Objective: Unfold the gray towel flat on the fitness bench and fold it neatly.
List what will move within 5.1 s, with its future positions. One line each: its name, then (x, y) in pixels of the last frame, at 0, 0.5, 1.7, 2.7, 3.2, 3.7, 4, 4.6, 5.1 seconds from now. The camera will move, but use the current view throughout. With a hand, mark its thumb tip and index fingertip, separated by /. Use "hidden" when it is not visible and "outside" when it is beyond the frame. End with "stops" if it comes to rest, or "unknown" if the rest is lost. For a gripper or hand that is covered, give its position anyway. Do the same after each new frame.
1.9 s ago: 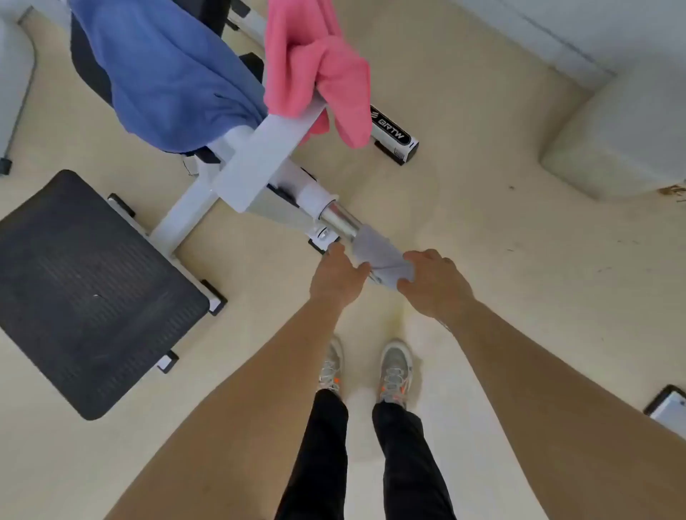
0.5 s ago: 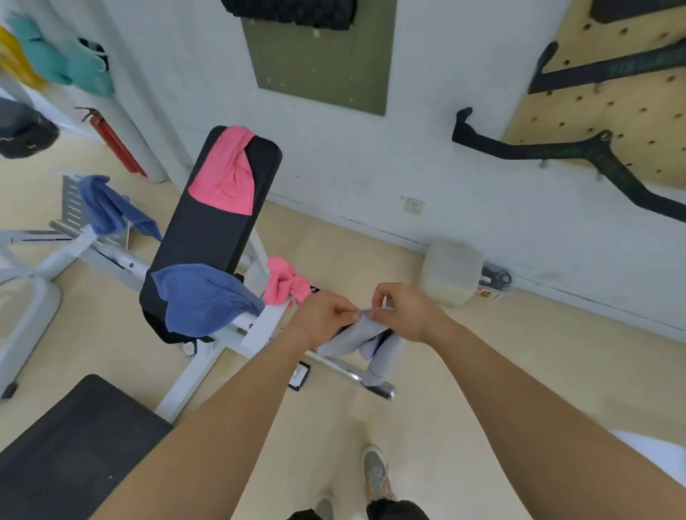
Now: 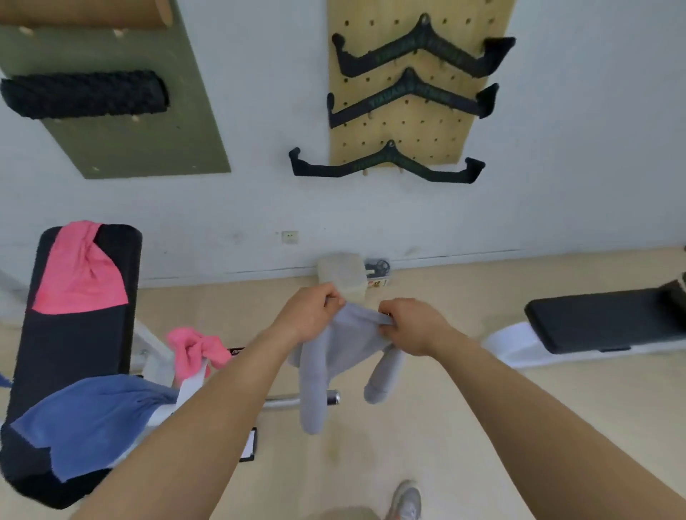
gray towel: (348, 343) (560, 386) outside outside (609, 325) (611, 328) (630, 329) (614, 321) (609, 323)
left hand: (339, 302)/(336, 311) (543, 322)/(534, 326) outside (669, 310)/(660, 315) (574, 294)/(565, 297) (579, 318)/(572, 306) (590, 341)/(579, 331) (555, 308)/(549, 304) (535, 302)/(525, 295)
right hand: (385, 325)/(389, 326) (602, 379)/(623, 387) outside outside (623, 290)/(629, 295) (637, 311)/(634, 303) (641, 346)/(631, 335) (587, 324)/(576, 313) (585, 335)/(573, 315)

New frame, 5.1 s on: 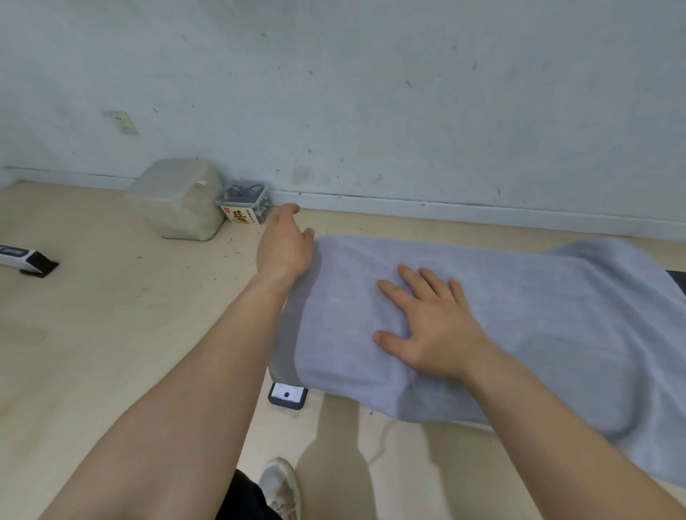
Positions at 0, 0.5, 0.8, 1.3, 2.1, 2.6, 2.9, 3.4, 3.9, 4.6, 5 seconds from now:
gray towel: (493, 327) (497, 343) (497, 344) (468, 335) (532, 369) (508, 359) (516, 364) (535, 371) (538, 362) (522, 343) (521, 346)
left hand: (308, 227)/(297, 209) (294, 287)/(280, 278) (368, 267)/(355, 243) (668, 271)/outside (660, 311)/(666, 303) (624, 322)/(640, 317) (640, 291)/(648, 298) outside outside (417, 296)/(418, 271) (300, 301)/(287, 314)
right hand: (376, 332)/(381, 276) (372, 336)/(383, 285) (491, 316)/(507, 271) outside outside outside outside outside outside (533, 356)/(525, 331) (360, 341)/(361, 309)

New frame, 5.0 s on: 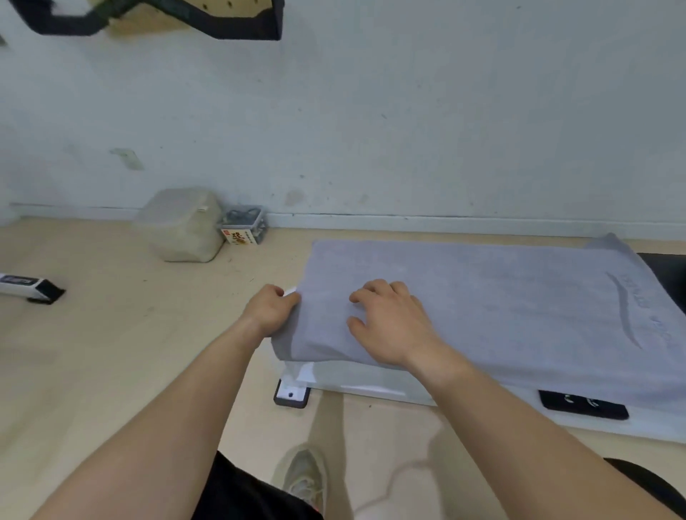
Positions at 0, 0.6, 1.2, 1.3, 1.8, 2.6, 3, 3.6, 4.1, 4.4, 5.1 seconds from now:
gray towel: (477, 311) (457, 310) (481, 312) (483, 311) (516, 308) (530, 329) (528, 322) (486, 334) (491, 340) (506, 349) (495, 356)
left hand: (302, 292)/(291, 306) (314, 285)/(325, 280) (319, 242)/(316, 255) (322, 241)/(318, 236) (394, 229)/(407, 225) (553, 257)/(551, 262) (555, 248)/(552, 251) (495, 272)/(494, 268) (504, 279)/(494, 282) (497, 320)/(453, 327) (365, 332)/(357, 331)
right hand: (352, 313)/(351, 292) (302, 298)/(318, 300) (336, 324)/(332, 323) (331, 321)/(332, 328) (431, 280)/(423, 281) (616, 240)/(614, 253) (575, 244)/(578, 247) (507, 268)/(496, 270) (502, 288)/(503, 285) (535, 288)/(530, 290) (636, 247)/(633, 252)

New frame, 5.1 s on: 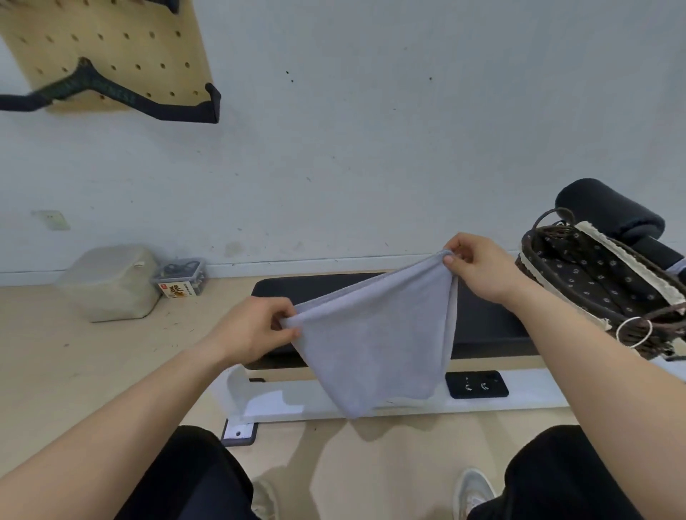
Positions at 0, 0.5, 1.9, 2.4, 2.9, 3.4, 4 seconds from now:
gray towel: (381, 332) (356, 348) (368, 321) (364, 322) (365, 311) (365, 306) (371, 308)
left hand: (297, 330)/(291, 330) (285, 314)/(281, 290) (299, 265)/(301, 269) (311, 263)/(304, 254) (417, 360)/(422, 337) (413, 324)/(408, 327) (406, 347)/(408, 332)
right hand: (446, 257)/(444, 260) (442, 280)/(439, 285) (437, 261)/(436, 265) (411, 257)/(413, 253) (440, 335)/(433, 327) (408, 332)/(422, 334) (455, 324)/(444, 319)

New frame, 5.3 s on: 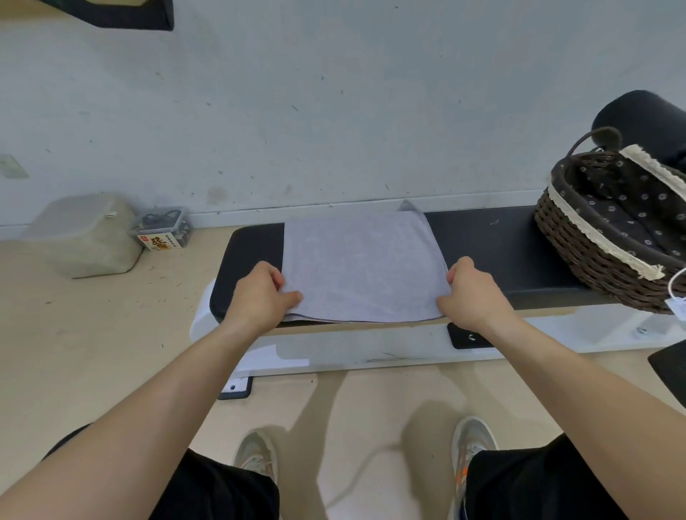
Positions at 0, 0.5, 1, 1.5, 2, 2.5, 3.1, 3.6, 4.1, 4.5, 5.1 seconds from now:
gray towel: (362, 268) (362, 274) (365, 279) (355, 223) (356, 243) (357, 248) (359, 250) (358, 254) (351, 272) (354, 276) (330, 264)
left hand: (298, 289)/(281, 285) (293, 233)/(283, 234) (305, 213)/(299, 219) (282, 156)/(275, 158) (282, 251)/(278, 247) (280, 283)/(277, 279) (295, 276)/(280, 282) (344, 240)/(338, 219) (309, 265)/(297, 240) (308, 265)/(284, 273) (281, 226)/(266, 205)
right hand: (447, 298)/(454, 284) (419, 241)/(430, 233) (412, 205)/(415, 210) (417, 154)/(416, 155) (438, 245)/(431, 239) (445, 260)/(438, 257) (444, 259)/(436, 266) (354, 243)/(360, 218) (390, 257)/(405, 229) (364, 290)/(357, 262) (318, 280)/(329, 260)

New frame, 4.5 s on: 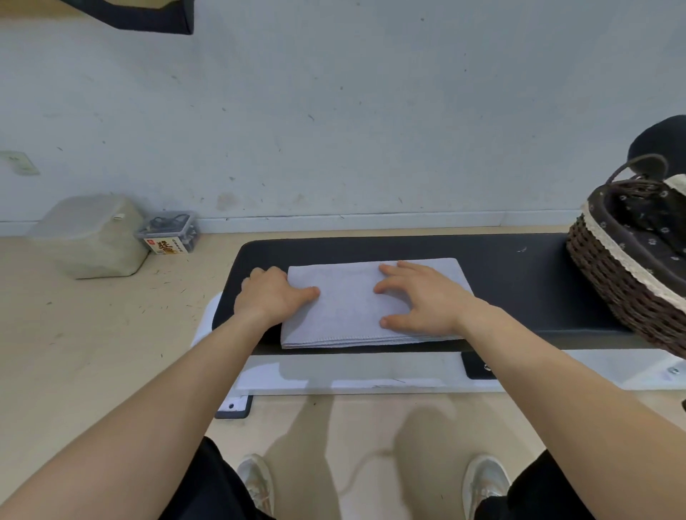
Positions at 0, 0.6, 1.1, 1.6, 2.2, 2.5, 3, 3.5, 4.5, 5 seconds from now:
gray towel: (370, 303) (344, 289) (372, 296) (396, 307) (408, 309) (403, 303) (393, 300) (366, 298) (374, 295) (374, 281)
left hand: (320, 288)/(294, 295) (293, 244)/(278, 221) (358, 242)/(350, 217) (419, 280)/(417, 247) (414, 265)/(422, 256) (402, 292)/(398, 258) (372, 288)/(351, 265) (356, 274)/(360, 259) (338, 269)/(329, 263) (338, 265)/(343, 255)
right hand: (381, 320)/(373, 287) (331, 306)/(343, 283) (410, 296)/(411, 269) (425, 323)/(430, 271) (442, 269)/(433, 243) (423, 294)/(436, 260) (415, 277)/(423, 239) (373, 263)/(376, 262) (406, 271)/(404, 256) (416, 272)/(407, 260)

